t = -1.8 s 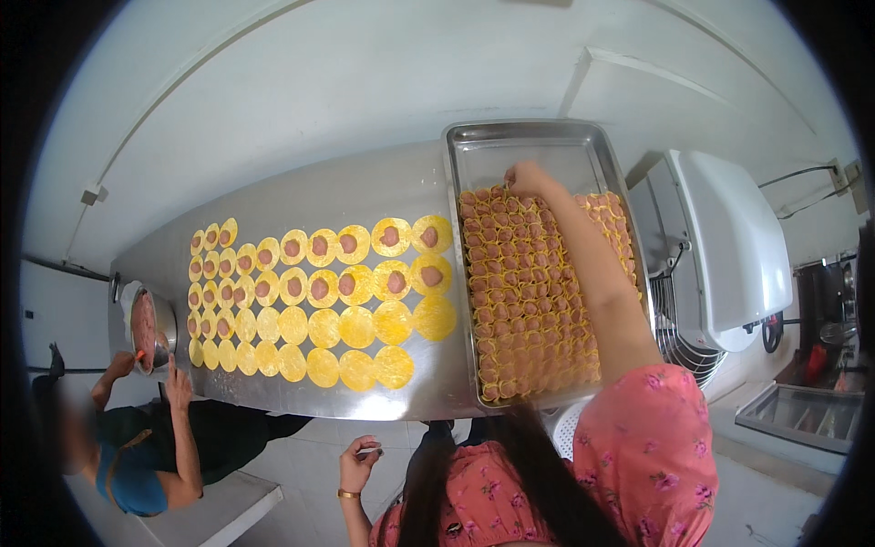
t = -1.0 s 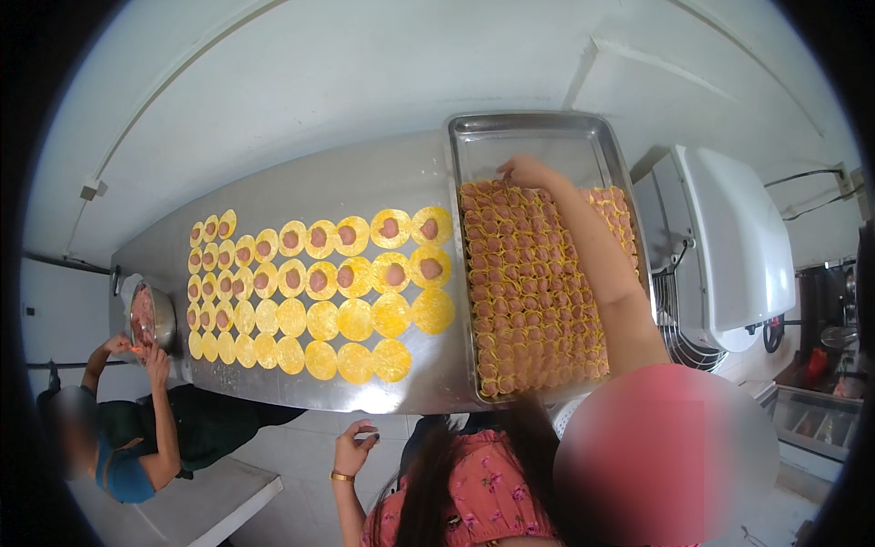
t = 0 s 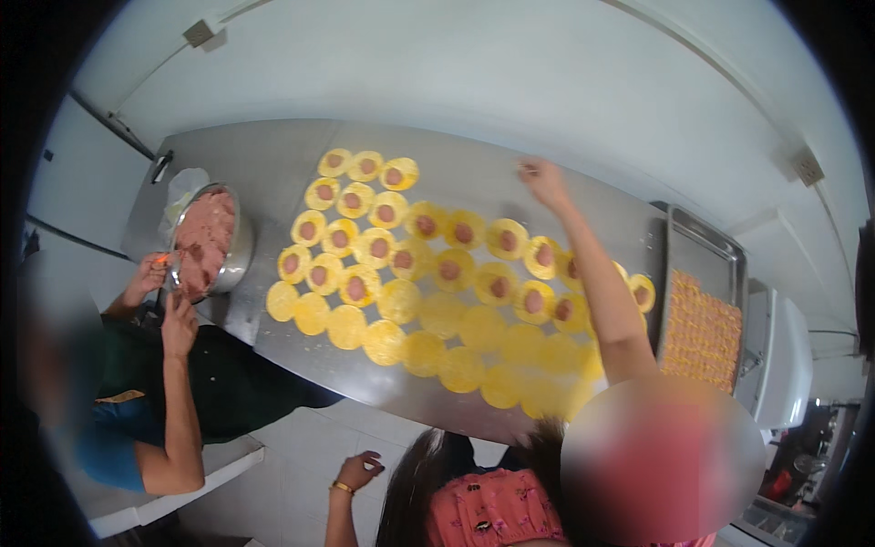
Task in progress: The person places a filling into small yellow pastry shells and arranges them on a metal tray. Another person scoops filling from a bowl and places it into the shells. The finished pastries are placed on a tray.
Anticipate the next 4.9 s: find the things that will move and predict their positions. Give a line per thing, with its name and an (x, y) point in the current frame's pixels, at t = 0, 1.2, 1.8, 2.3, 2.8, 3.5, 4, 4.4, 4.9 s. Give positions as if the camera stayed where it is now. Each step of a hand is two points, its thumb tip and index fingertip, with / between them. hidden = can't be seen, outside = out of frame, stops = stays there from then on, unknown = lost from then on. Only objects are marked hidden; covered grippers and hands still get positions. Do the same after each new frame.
yellow pastry shell with meat filling: (396, 175) (555, 399) (567, 413) (583, 415) (582, 410) (573, 417) (574, 423) stops
left hand: (382, 469)/(378, 458) (551, 386)/(557, 385) (562, 418)/(569, 405) (578, 423)/(579, 418) (579, 427)/(583, 415) (573, 431)/(578, 418) (572, 435)/(578, 423) stops
right hand: (527, 174)/(523, 163) (574, 389)/(568, 378) (587, 433)/(589, 420) (603, 436)/(609, 428) (598, 435)/(605, 428) (587, 431)/(593, 419) stops

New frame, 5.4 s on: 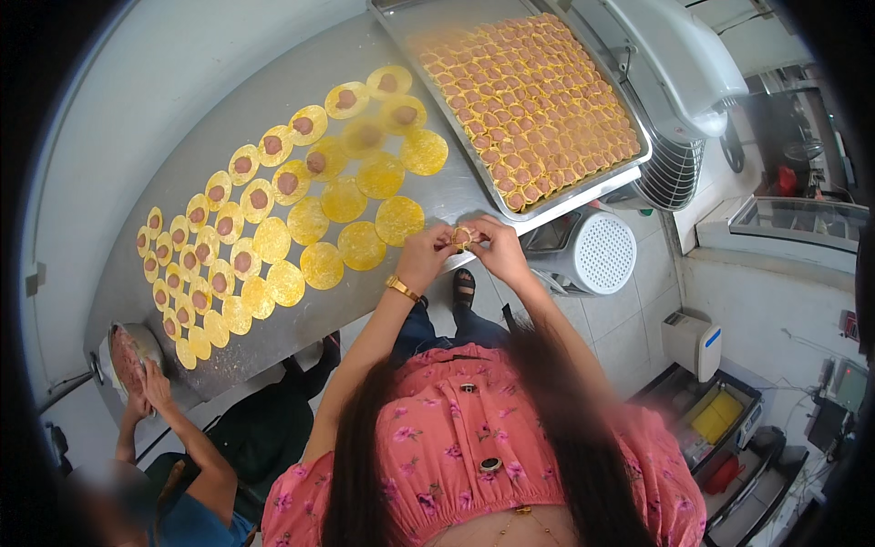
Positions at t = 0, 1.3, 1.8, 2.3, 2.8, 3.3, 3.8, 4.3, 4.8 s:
yellow pastry shell with meat filling: (462, 238) (457, 234) (458, 228) (459, 226) (458, 223) (449, 225) (479, 22) (455, 35) (449, 37)
left hand: (455, 248)/(451, 234) (453, 243)/(449, 227) (451, 236)/(445, 218) (451, 236)/(449, 218) (453, 231)/(448, 218) (445, 235)/(444, 228) (399, 279)/(395, 263) (407, 326)/(397, 311) (412, 314)/(402, 295)
right hand: (466, 248)/(464, 224) (467, 238)/(462, 219) (467, 233)/(461, 210) (465, 229)/(458, 208) (464, 228)/(459, 211) (459, 234)/(450, 212) (484, 30)/(475, 16) (466, 32)/(447, 31) (464, 34)/(436, 36)

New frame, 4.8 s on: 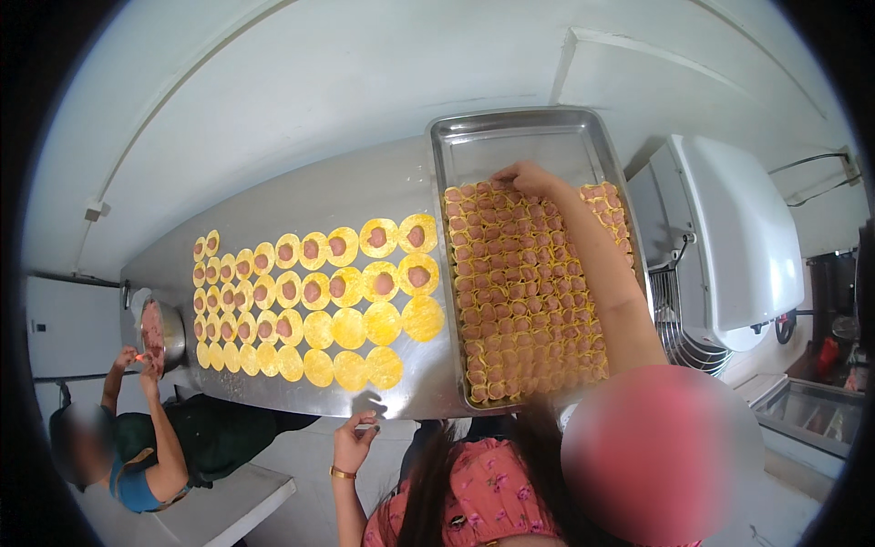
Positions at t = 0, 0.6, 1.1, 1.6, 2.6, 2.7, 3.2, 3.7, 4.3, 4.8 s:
yellow pastry shell with meat filling: (212, 243) (212, 243) (212, 243) (219, 239) (224, 228) (222, 228) (357, 385) (425, 401) (403, 406) (405, 391)
left hand: (374, 430)/(372, 413) (356, 430)/(354, 414) (324, 454)/(323, 446) (352, 506)/(346, 500) (314, 488)/(311, 481) (302, 476)/(301, 468) (357, 370)/(368, 361) (418, 389)/(422, 377) (409, 389)/(409, 382) (407, 387)/(403, 373)
right hand: (518, 186)/(492, 178) (519, 178)/(504, 173) (284, 198)/(283, 192) (238, 225)/(237, 222) (238, 207)/(238, 210) (242, 208)/(239, 211) (395, 356)/(391, 357) (447, 396)/(445, 382) (430, 401)/(431, 387) (436, 387)/(436, 377)

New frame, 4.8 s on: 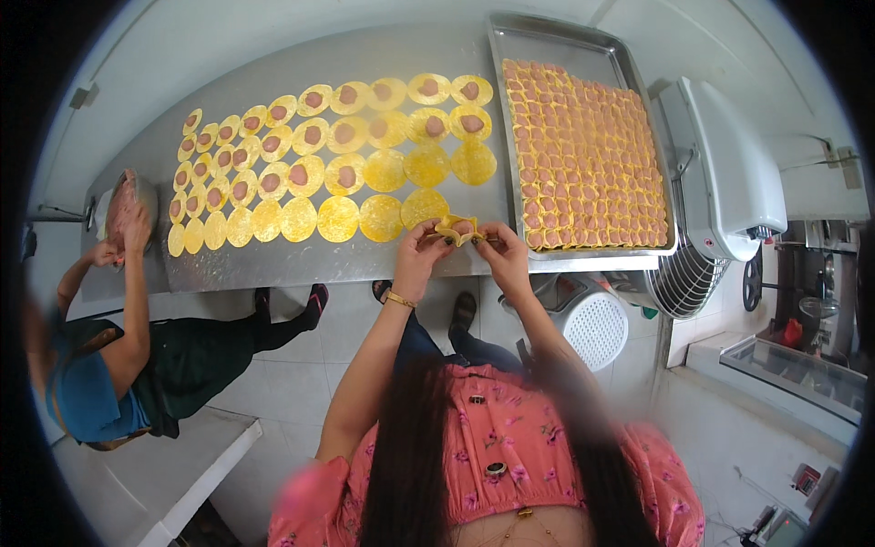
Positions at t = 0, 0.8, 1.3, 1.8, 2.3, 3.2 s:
yellow pastry shell with meat filling: (459, 230) (465, 244) (462, 247) (459, 251) (462, 239) (469, 229)
left hand: (447, 240)/(441, 226) (449, 257)/(452, 235) (457, 260)/(455, 240) (461, 264)/(457, 249) (460, 255)/(458, 238) (457, 248)/(455, 232)
right hand: (477, 245)/(477, 233) (478, 254)/(474, 234) (476, 257)/(470, 237) (474, 269)/(474, 244) (477, 255)/(473, 236) (478, 242)/(467, 222)

